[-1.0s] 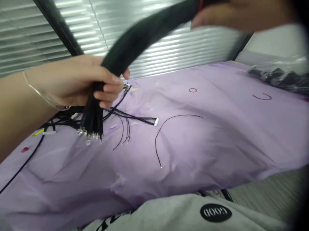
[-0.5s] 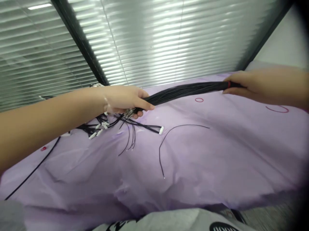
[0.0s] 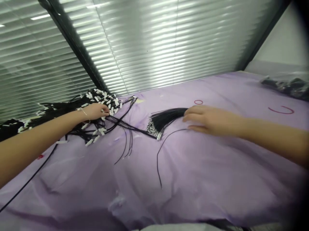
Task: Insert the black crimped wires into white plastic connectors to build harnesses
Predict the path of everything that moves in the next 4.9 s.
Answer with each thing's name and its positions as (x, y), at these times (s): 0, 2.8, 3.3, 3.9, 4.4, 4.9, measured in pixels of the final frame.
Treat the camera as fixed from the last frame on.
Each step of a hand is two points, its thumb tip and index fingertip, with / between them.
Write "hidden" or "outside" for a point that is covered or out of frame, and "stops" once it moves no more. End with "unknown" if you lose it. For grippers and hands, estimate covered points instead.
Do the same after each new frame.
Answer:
black wire harness with white connectors: (131, 127) hidden (157, 148) (153, 151) (168, 150) (174, 149)
single black crimped wire: (169, 135) (177, 141) (180, 152) (142, 146) (147, 150) (145, 155)
right hand: (188, 129)/(182, 126) (163, 180)/(155, 171) (161, 172)/(158, 172) (138, 151)/(136, 153) (147, 150)/(144, 151) (145, 154)/(145, 158)

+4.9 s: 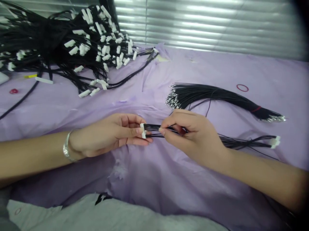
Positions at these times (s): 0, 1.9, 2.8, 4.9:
bundle of black crimped wires with red band: (220, 94) (220, 94) (220, 94) (206, 127)
black wire harness with white connectors: (217, 139) (208, 140) (226, 143) hidden
single black crimped wire: (158, 130) (152, 140) hidden hidden
left hand: (149, 130)/(151, 127) (148, 138)/(150, 131) (158, 144)/(152, 140) unknown
right hand: (163, 130)/(162, 135) (156, 139)/(157, 138) (144, 147)/(147, 143) (246, 130)/(241, 121)

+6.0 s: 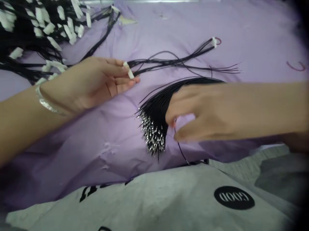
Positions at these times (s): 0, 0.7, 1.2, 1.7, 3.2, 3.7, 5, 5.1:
black wire harness with white connectors: (174, 63) (192, 53) (187, 57) (185, 62) (179, 58) (177, 60) stops
single black crimped wire: (179, 73) (145, 89) (146, 91) (145, 95) hidden hidden hidden hidden
left hand: (133, 74)/(132, 71) (141, 90)/(144, 86) (145, 91)/(143, 87) (147, 92)/(141, 88) (135, 80)/(136, 73) (134, 84)/(136, 79) (136, 85)/(137, 81) (137, 85)/(137, 81)

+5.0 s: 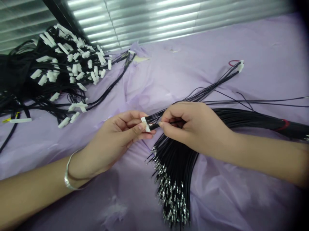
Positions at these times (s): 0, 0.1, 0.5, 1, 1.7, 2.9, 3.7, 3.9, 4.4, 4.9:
black wire harness with white connectors: (196, 98) (196, 98) (195, 98) (193, 101) (190, 101) (198, 105) (193, 108) stops
left hand: (149, 124)/(150, 118) (150, 124)/(150, 119) (151, 126)/(151, 120) (156, 127)/(154, 123) (149, 122)/(150, 120) (152, 132)/(154, 127) (153, 133)/(155, 127) (153, 133)/(155, 127) (155, 131)/(155, 129) (154, 129)/(153, 128)
right hand: (164, 125)/(165, 130) (164, 126)/(165, 130) (163, 127)/(163, 132) (156, 127)/(160, 134) (165, 135)/(164, 139) (167, 131)/(169, 135) (166, 135)/(168, 138) (163, 134)/(164, 136) (157, 131)/(161, 133) (160, 133)/(163, 133)

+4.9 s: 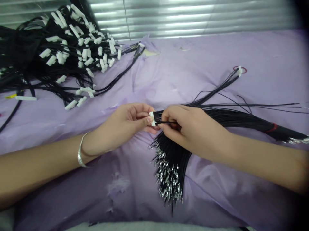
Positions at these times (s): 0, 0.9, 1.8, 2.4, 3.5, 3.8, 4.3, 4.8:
black wire harness with white connectors: (197, 103) (201, 101) (199, 101) (201, 98) (207, 100) (205, 97) (205, 97) (206, 94)
left hand: (160, 120)/(159, 118) (160, 121)/(159, 117) (161, 114)/(162, 107) (155, 116)/(158, 114) (160, 119)/(162, 120) (159, 120)/(162, 120) (158, 121)/(161, 120) (158, 121)/(164, 118)
right hand: (163, 124)/(166, 125) (163, 125)/(164, 129) (185, 101)/(181, 100) (165, 137)/(167, 140) (170, 126)/(168, 132) (167, 115)/(169, 118) (163, 115)/(165, 117) (163, 116)/(165, 119)

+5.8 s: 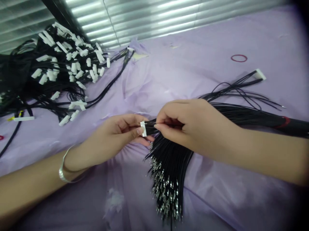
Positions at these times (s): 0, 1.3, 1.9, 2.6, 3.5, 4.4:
black wire harness with white connectors: (205, 98) (203, 101) (200, 104) stops
right hand: (160, 125)/(164, 132) (156, 129)/(162, 135) (164, 140)/(165, 145) (156, 133)/(159, 139) (160, 126)/(162, 134) (156, 127)/(157, 130)

